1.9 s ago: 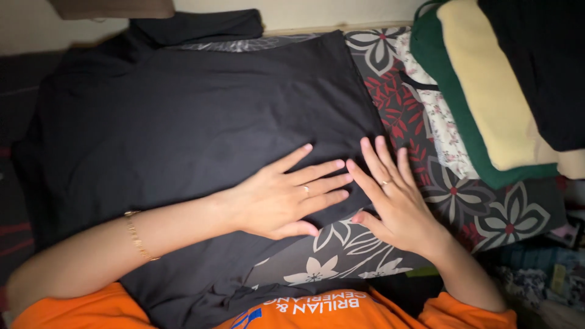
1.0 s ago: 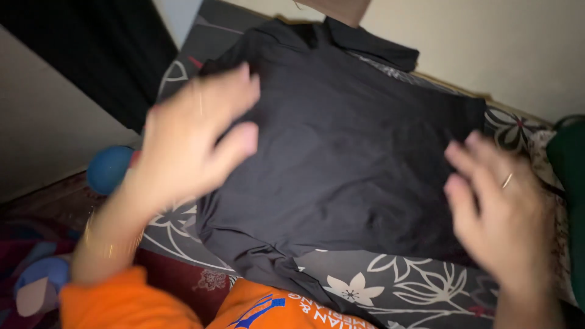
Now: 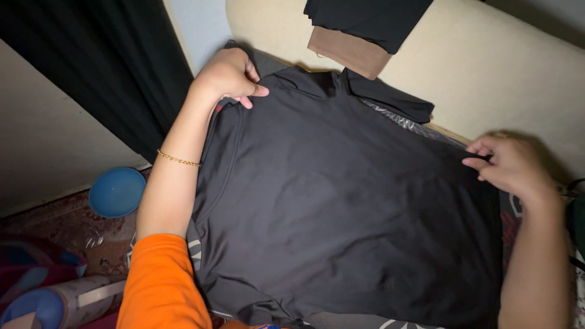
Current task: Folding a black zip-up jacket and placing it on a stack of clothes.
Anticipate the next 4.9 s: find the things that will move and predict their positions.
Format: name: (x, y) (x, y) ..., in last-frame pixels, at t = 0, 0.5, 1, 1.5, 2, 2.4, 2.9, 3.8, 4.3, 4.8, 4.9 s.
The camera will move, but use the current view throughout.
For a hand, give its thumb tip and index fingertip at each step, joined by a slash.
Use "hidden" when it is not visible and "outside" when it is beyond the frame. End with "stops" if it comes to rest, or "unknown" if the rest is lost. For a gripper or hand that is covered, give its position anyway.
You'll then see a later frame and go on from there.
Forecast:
black long-sleeved jacket: (347, 210) (343, 204) (341, 194) (333, 193) (315, 196) (325, 189) (332, 189) (341, 175) (335, 186) (327, 193) (326, 192)
left hand: (264, 95)/(253, 86) (266, 87)/(257, 81) (247, 81)/(244, 76) (248, 97)/(243, 84) (252, 106)/(244, 87) (250, 107)/(243, 91) (251, 97)/(256, 81) (252, 89)/(259, 83) (242, 76)/(254, 53) (248, 96)/(264, 89) (248, 98)/(264, 90)
right hand: (470, 169)/(471, 150) (473, 162)/(478, 153) (484, 164)/(491, 162) (466, 190)/(472, 175) (401, 105)/(404, 78) (479, 60)/(484, 36) (444, 208)/(446, 184) (476, 171)/(465, 161) (454, 182)/(461, 154) (407, 224)/(418, 202) (410, 222)/(421, 176)

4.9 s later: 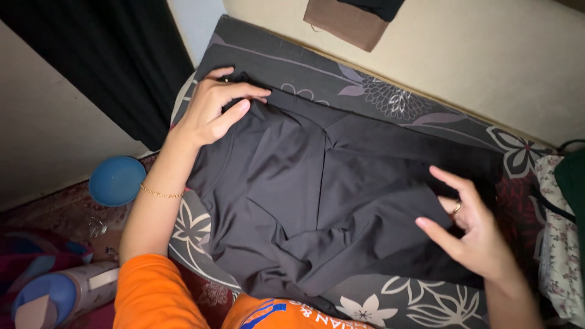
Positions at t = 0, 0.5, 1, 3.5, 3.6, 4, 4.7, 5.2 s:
black long-sleeved jacket: (334, 196) (332, 193) (337, 191) (341, 186) (342, 187) (338, 194) (340, 196) (332, 187)
left hand: (247, 103)/(263, 92) (302, 230)/(302, 200) (302, 222)/(293, 207) (296, 148)/(289, 123) (303, 132)/(294, 119) (308, 118)/(300, 122) (281, 125)/(282, 101) (410, 201)/(428, 157)
right hand: (420, 222)/(429, 174) (461, 211)/(471, 186) (475, 218)/(475, 195) unknown

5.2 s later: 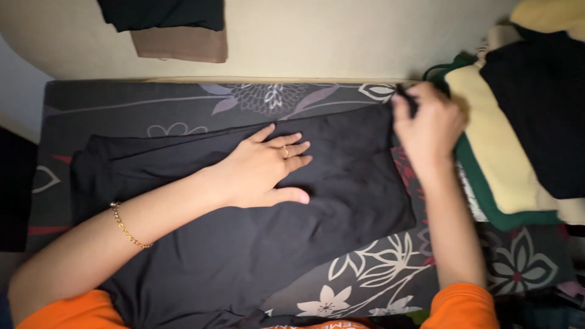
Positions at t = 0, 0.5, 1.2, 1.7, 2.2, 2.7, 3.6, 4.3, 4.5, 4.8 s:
black long-sleeved jacket: (242, 210) (239, 219) (240, 213) (241, 211) (231, 204) (211, 225) (209, 226) (222, 200) (222, 207) (201, 217)
left hand: (303, 200)/(308, 151) (311, 150)/(295, 132) (318, 137)/(312, 116) (329, 173)/(334, 135) (247, 219)/(244, 151) outside/(122, 321) outside/(114, 308) (100, 256)/(93, 242) (102, 274)/(80, 256) (107, 278)/(83, 258)
right hand: (397, 96)/(412, 99) (381, 128)/(381, 115) (373, 162)/(369, 113) (335, 171)/(343, 123) (354, 177)/(359, 120) (359, 254)/(342, 244) (348, 247)/(337, 239) outside outside (142, 258)/(144, 268)

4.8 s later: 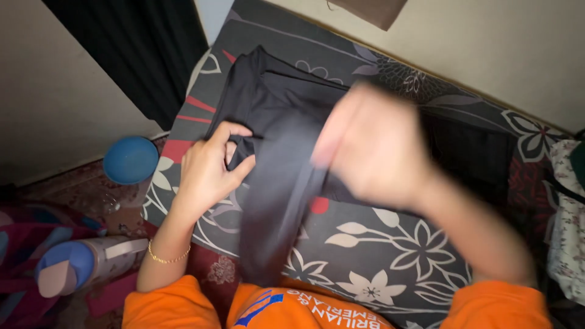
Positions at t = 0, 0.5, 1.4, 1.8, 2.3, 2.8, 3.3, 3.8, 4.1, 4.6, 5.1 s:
black long-sleeved jacket: (347, 146) (344, 145) (346, 140) (342, 145) (348, 145) (345, 146) (356, 148) (354, 143) (354, 143) (357, 145) (362, 145)
left hand: (250, 159)/(243, 135) (240, 147)/(228, 118) (232, 171)/(216, 133) (354, 175)/(355, 160) (350, 181)/(366, 164) (357, 260)/(391, 208) (343, 243)/(367, 199) (451, 266)/(499, 229) (469, 268)/(515, 234) (464, 266)/(493, 229) (411, 198)/(412, 184)
right hand: (324, 149)/(327, 157) (475, 159)/(497, 139) (500, 215)/(519, 194) (500, 208)/(508, 204) (498, 206)/(527, 198) (411, 257)/(430, 200) (538, 240)/(556, 228) (507, 242)/(518, 238) (514, 244)/(513, 245) (463, 248)/(501, 206) (505, 215)/(519, 187)

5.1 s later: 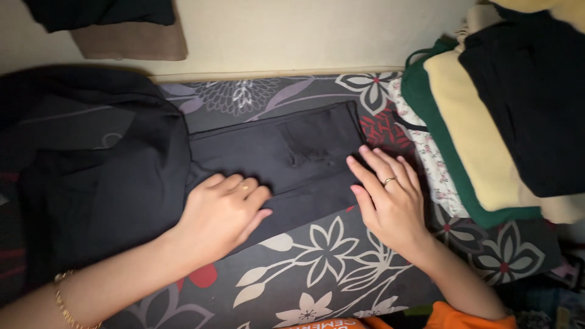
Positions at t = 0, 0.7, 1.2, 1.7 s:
black long-sleeved jacket: (201, 187) (211, 183) (199, 189) (182, 181)
left hand: (268, 218)/(261, 205) (235, 212)/(221, 208) (56, 289)/(14, 274) (84, 318)/(47, 297)
right hand: (356, 187)/(352, 157) (351, 180)/(352, 172) (274, 261)/(247, 222) (146, 270)/(96, 247)

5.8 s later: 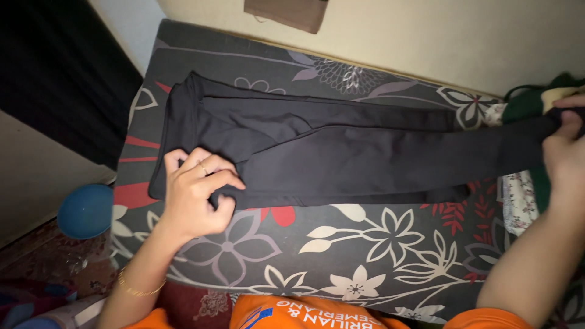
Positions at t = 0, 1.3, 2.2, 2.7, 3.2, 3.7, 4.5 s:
black long-sleeved jacket: (311, 155) (296, 154) (314, 161) (310, 157) (309, 158) (307, 156) (302, 157)
left hand: (223, 193)/(234, 191) (409, 225)/(441, 191) (390, 146)/(390, 153) (428, 135)/(404, 126) (392, 151)/(383, 127) (365, 157)/(357, 135) (349, 229)/(373, 172)
right hand: (577, 134)/(563, 125) (536, 157)/(567, 132) (495, 155)/(493, 139) (441, 188)/(462, 153) (469, 186)/(509, 138) (386, 186)/(401, 138) (381, 194)/(400, 145)

